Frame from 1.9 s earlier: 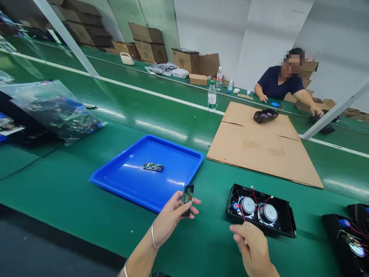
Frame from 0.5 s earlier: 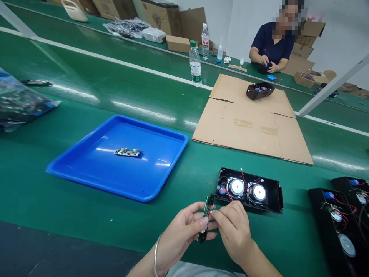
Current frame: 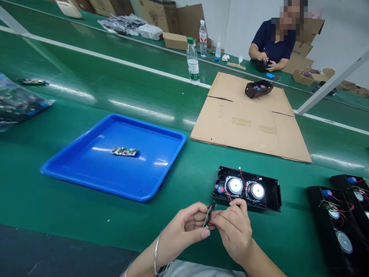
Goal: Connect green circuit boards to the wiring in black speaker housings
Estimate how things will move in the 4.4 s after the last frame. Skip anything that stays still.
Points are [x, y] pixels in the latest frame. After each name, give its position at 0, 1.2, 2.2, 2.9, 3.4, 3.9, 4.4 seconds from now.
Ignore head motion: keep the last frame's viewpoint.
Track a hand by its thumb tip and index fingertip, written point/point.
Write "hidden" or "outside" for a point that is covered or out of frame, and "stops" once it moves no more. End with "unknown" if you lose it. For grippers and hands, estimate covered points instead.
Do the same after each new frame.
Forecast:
green circuit board: [208, 216] [210, 214] [210, 208] [211, 213] [206, 211] [215, 207] [218, 209]
black speaker housing: [248, 189] [227, 205] stops
left hand: [214, 234]/[210, 221] [220, 218]/[215, 207] [215, 216]/[217, 207] [212, 215]/[222, 209] [211, 215]/[213, 206] [217, 211]/[220, 202] [220, 212]/[223, 207]
right hand: [219, 217]/[210, 223] [241, 200]/[236, 196] [221, 213]/[219, 226] [221, 210]/[216, 211] [227, 196]/[223, 191] [232, 212]/[226, 215] [230, 209]/[225, 216]

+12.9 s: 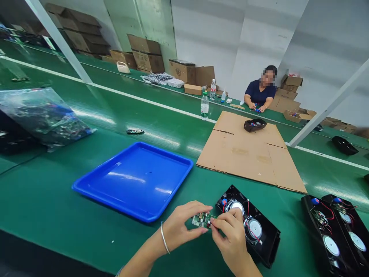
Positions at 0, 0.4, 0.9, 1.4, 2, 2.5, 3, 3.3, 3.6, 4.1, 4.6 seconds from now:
green circuit board: [202, 220] [203, 215] [209, 219] [211, 211] [216, 216] [223, 219] [232, 233] [243, 224] [250, 210] stops
left hand: [206, 229]/[212, 209] [209, 224]/[207, 210] [210, 225]/[214, 212] [208, 220]/[208, 209] [210, 225]/[208, 213] [209, 230]/[208, 221] [218, 243]/[218, 225] [232, 235]/[229, 224] [236, 216]/[234, 206] [235, 217]/[235, 204] [236, 218]/[242, 212]
right hand: [214, 221]/[208, 225] [215, 222]/[209, 226] [216, 223]/[211, 229] [222, 219]/[218, 229] [219, 218]/[214, 226] [222, 221]/[214, 225] [247, 230]/[245, 225] [257, 234]/[256, 241] [246, 219]/[243, 214] [240, 218]/[237, 221] [242, 217]/[238, 222]

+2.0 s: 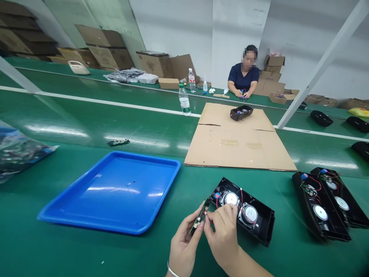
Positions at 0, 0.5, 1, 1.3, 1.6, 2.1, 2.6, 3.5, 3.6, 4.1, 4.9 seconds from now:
green circuit board: [200, 217] [208, 218] [221, 229] [231, 218] [237, 202] [234, 201] [236, 202] [231, 203] [231, 196] [239, 198] [236, 201]
left hand: [202, 222]/[201, 210] [202, 228]/[202, 218] [213, 238]/[213, 219] [226, 227]/[224, 216] [229, 208]/[226, 197] [229, 208]/[228, 195] [230, 209]/[235, 202] [229, 207]/[233, 202] [228, 202]/[229, 200] [235, 204]/[230, 207] [234, 205]/[233, 209]
right hand: [210, 214]/[207, 223] [214, 216]/[206, 222] [241, 218]/[239, 213] [252, 219]/[252, 225] [240, 207]/[237, 203] [235, 208]/[232, 211] [236, 206]/[233, 212] [238, 203]/[238, 194] [242, 198]/[241, 191] [239, 209]/[235, 212] [236, 209]/[234, 204]

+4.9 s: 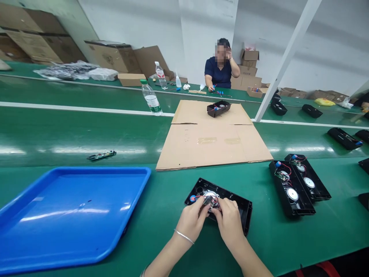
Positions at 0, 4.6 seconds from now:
green circuit board: [102, 155] [52, 189]
left hand: [210, 205]/[210, 209] [141, 175]/[148, 170]
right hand: [215, 207]/[213, 203] [164, 223]/[161, 221]

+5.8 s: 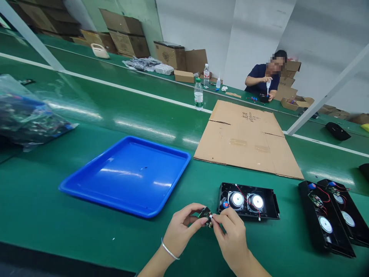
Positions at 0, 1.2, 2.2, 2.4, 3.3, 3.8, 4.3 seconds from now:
green circuit board: [206, 216] [212, 220] [239, 203] [240, 204] [235, 207] [232, 206] [238, 201]
left hand: [206, 217]/[207, 212] [216, 227]/[212, 220] [242, 206]/[236, 199] [241, 207]/[235, 200] [239, 208]/[239, 204] [236, 209]/[233, 204] [238, 203]/[235, 200]
right hand: [217, 217]/[210, 220] [218, 220]/[212, 226] [248, 204]/[243, 205] [249, 203]/[243, 206] [242, 205]/[239, 206] [237, 189]/[236, 191] [251, 203]/[244, 205]

